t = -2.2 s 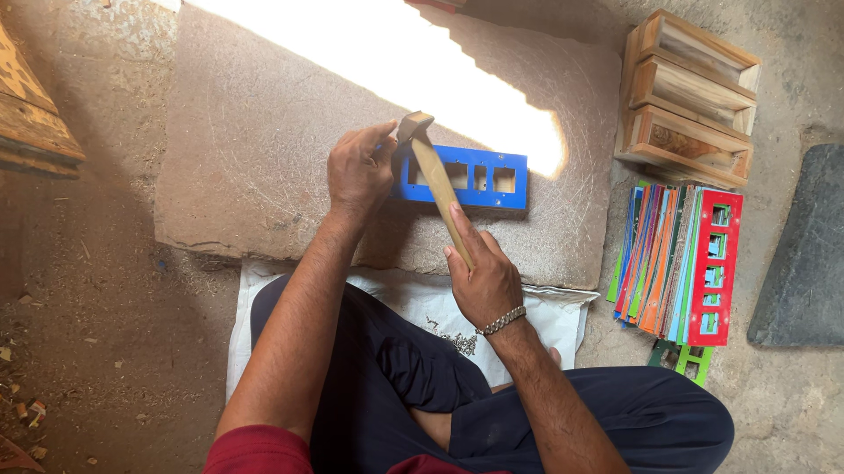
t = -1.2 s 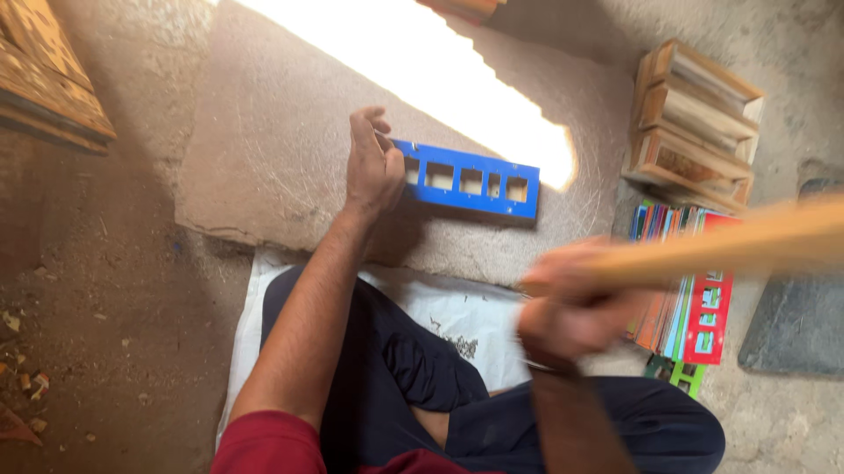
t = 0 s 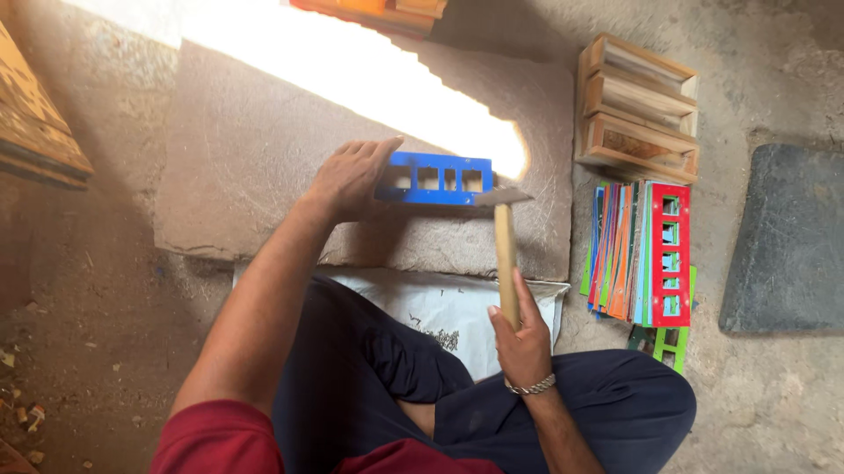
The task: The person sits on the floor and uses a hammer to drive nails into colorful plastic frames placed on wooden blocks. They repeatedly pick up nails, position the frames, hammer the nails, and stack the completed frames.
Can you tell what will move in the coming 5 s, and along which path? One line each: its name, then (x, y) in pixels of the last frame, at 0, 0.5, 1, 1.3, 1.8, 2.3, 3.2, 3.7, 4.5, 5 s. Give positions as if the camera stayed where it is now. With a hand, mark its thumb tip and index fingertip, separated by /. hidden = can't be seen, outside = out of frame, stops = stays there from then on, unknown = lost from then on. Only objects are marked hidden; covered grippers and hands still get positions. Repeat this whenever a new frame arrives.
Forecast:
wooden-handled hammer: (505, 250) (513, 274) (506, 269) (513, 215) (482, 207) (505, 277) (477, 262) (488, 263) stops
wooden box with blue window panels: (422, 179) (423, 195) (404, 190) (409, 195) (408, 193) (398, 172) (385, 184) stops
left hand: (393, 201)/(392, 138) (411, 254)/(428, 202) (388, 192)/(394, 171) (399, 196)/(420, 152) (400, 201)/(421, 159) (367, 190)/(376, 154) (425, 333)/(424, 325) (431, 333)/(424, 324) (409, 151)/(413, 148) (423, 159)/(422, 162)
right hand: (491, 309)/(518, 268) (498, 296)/(521, 270) (488, 294)/(517, 265) (504, 290)/(528, 245) (493, 278)/(503, 230) (489, 306)/(513, 274) (465, 294)/(487, 258) (473, 292)/(497, 259) (471, 297)/(496, 265) (472, 300)/(497, 268)

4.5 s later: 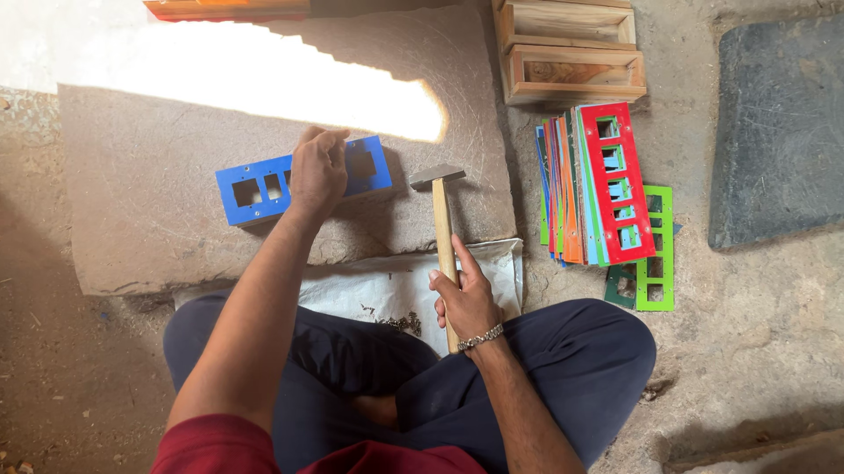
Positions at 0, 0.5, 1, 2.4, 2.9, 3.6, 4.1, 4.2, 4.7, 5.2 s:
wooden-handled hammer: (443, 240) (445, 240) (440, 215) (407, 182) (412, 183) (396, 177) (410, 164) (427, 154) (461, 238) (423, 239)
left hand: (339, 141)/(344, 136) (356, 146)/(358, 149) (363, 151)/(366, 155) (369, 153)/(339, 111) (368, 153)/(335, 110) (352, 156)/(334, 116) (354, 154)/(338, 115) (352, 156)/(336, 118) (357, 126)/(345, 128) (380, 321)/(377, 293)
right hand: (431, 275)/(456, 237) (432, 279)/(457, 240) (434, 278)/(455, 236) (423, 246)/(425, 198) (425, 245)/(429, 199) (420, 235)/(424, 193) (428, 235)/(433, 192) (427, 229)/(441, 190) (445, 278)/(472, 243) (411, 262)/(434, 237)

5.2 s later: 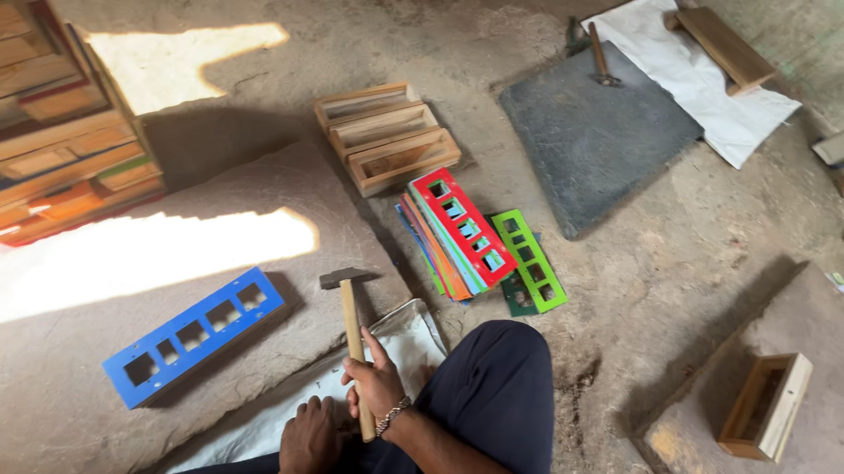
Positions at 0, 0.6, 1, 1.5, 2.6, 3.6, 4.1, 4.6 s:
wooden-handled hammer: (353, 336) (352, 336) (385, 325) (386, 326) (275, 347) (243, 333) (337, 227) (233, 303)
wooden box with blue window panels: (194, 337) (194, 337) (194, 337) (194, 337) (198, 341) (195, 342) (177, 353) (171, 356)
left hand: (346, 436)/(332, 408) (356, 413)/(352, 411) (324, 366)/(325, 372) (163, 341)/(160, 333) (193, 325)/(186, 313) (192, 329)/(138, 322) (169, 353)/(122, 334) (171, 351)/(132, 334)
right hand: (349, 363)/(364, 329) (346, 363)/(362, 330) (381, 355)/(393, 319) (385, 355)/(391, 318) (317, 395)/(300, 349) (304, 375)/(274, 339) (293, 326)/(300, 310) (282, 359)/(250, 331)

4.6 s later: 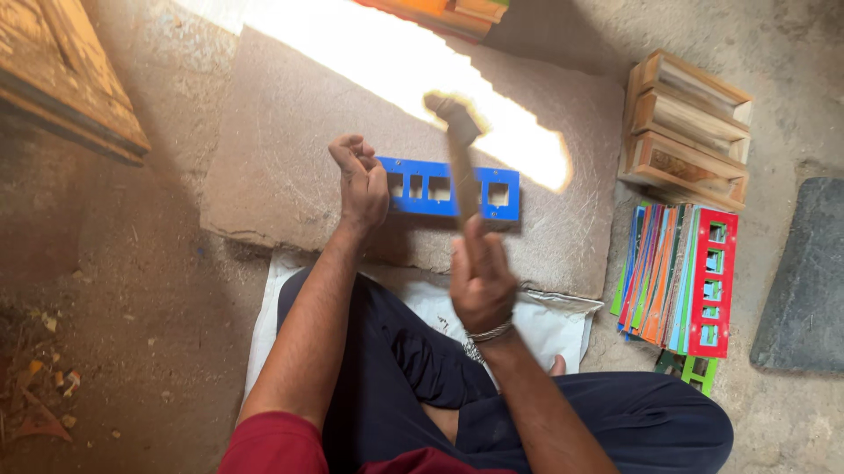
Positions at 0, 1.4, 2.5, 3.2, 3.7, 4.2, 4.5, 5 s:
wooden-handled hammer: (464, 174) (509, 274) hidden hidden (468, 274) (451, 256) (483, 230) (457, 256)
wooden box with blue window panels: (440, 188) (428, 191) hidden outside hidden hidden hidden hidden
open wooden box frame: (687, 169) (687, 169) (687, 169) (687, 169) (687, 169) (687, 169) (678, 156) (615, 130)
left hand: (372, 166)/(359, 131) (428, 233)/(399, 202) outside outside outside (553, 164)/(576, 155) (581, 155)/(585, 145) (500, 144)/(496, 139)
right hand: (454, 245)/(469, 209) (488, 292)/(515, 277) unknown

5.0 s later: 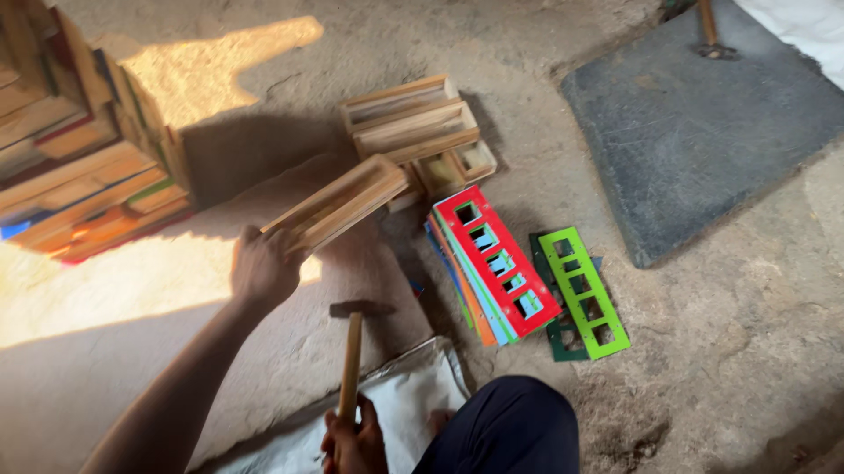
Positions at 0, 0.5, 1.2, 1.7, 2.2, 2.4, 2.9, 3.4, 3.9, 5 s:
wooden-handled hammer: (351, 366) (388, 368) (402, 367) (376, 322) (398, 371) (315, 401) (258, 416) (421, 381) (401, 385) (295, 386)
open wooden box frame: (332, 208) (234, 382) (232, 392) (237, 381) (229, 383) (237, 378) (236, 374) (260, 375) (194, 387) (209, 363)
left hand: (307, 256)/(304, 253) (222, 399)/(204, 393) (252, 387)/(247, 368) (262, 383)/(255, 364) (246, 381)/(194, 361) (247, 381)/(175, 361) (247, 388)/(177, 357) (315, 352)/(291, 314) (258, 330)/(227, 320) (266, 317)/(240, 321)
right hand: (329, 406)/(344, 389) (378, 392)/(379, 387) (388, 390)/(393, 378) (378, 392)/(391, 344) (398, 425)/(405, 368) (350, 465)/(336, 407) outside/(287, 421) (406, 406)/(429, 361) (388, 421)/(411, 363) (338, 460)/(327, 400)

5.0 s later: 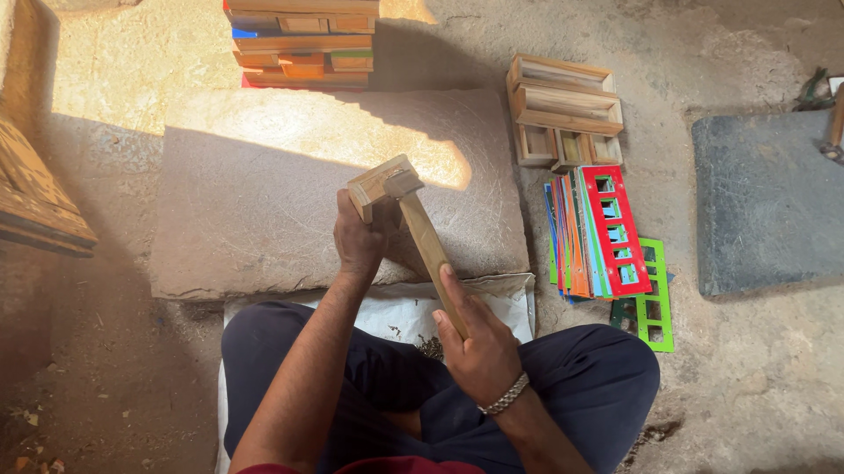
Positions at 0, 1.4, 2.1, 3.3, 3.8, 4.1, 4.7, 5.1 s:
wooden-handled hammer: (427, 246) (479, 278) stops
open wooden box frame: (380, 195) (363, 225) (390, 230) (386, 237) (388, 223) stops
red window panel: (616, 230) (614, 218) (447, 212) (383, 223) (386, 212) stops
left hand: (386, 195)/(361, 190) (368, 254)/(354, 200) (317, 233)/(317, 222) (346, 256)/(308, 197) (335, 240)/(322, 198) (334, 249)/(323, 187) (344, 244)/(325, 235) (339, 232)/(303, 210)
right hand: (435, 318)/(450, 267) (592, 260)/(650, 222) (485, 259)/(504, 195) (454, 256)/(431, 194) (448, 240)/(426, 181) (446, 246)/(425, 177) (434, 250)/(470, 192) (439, 251)/(477, 196)

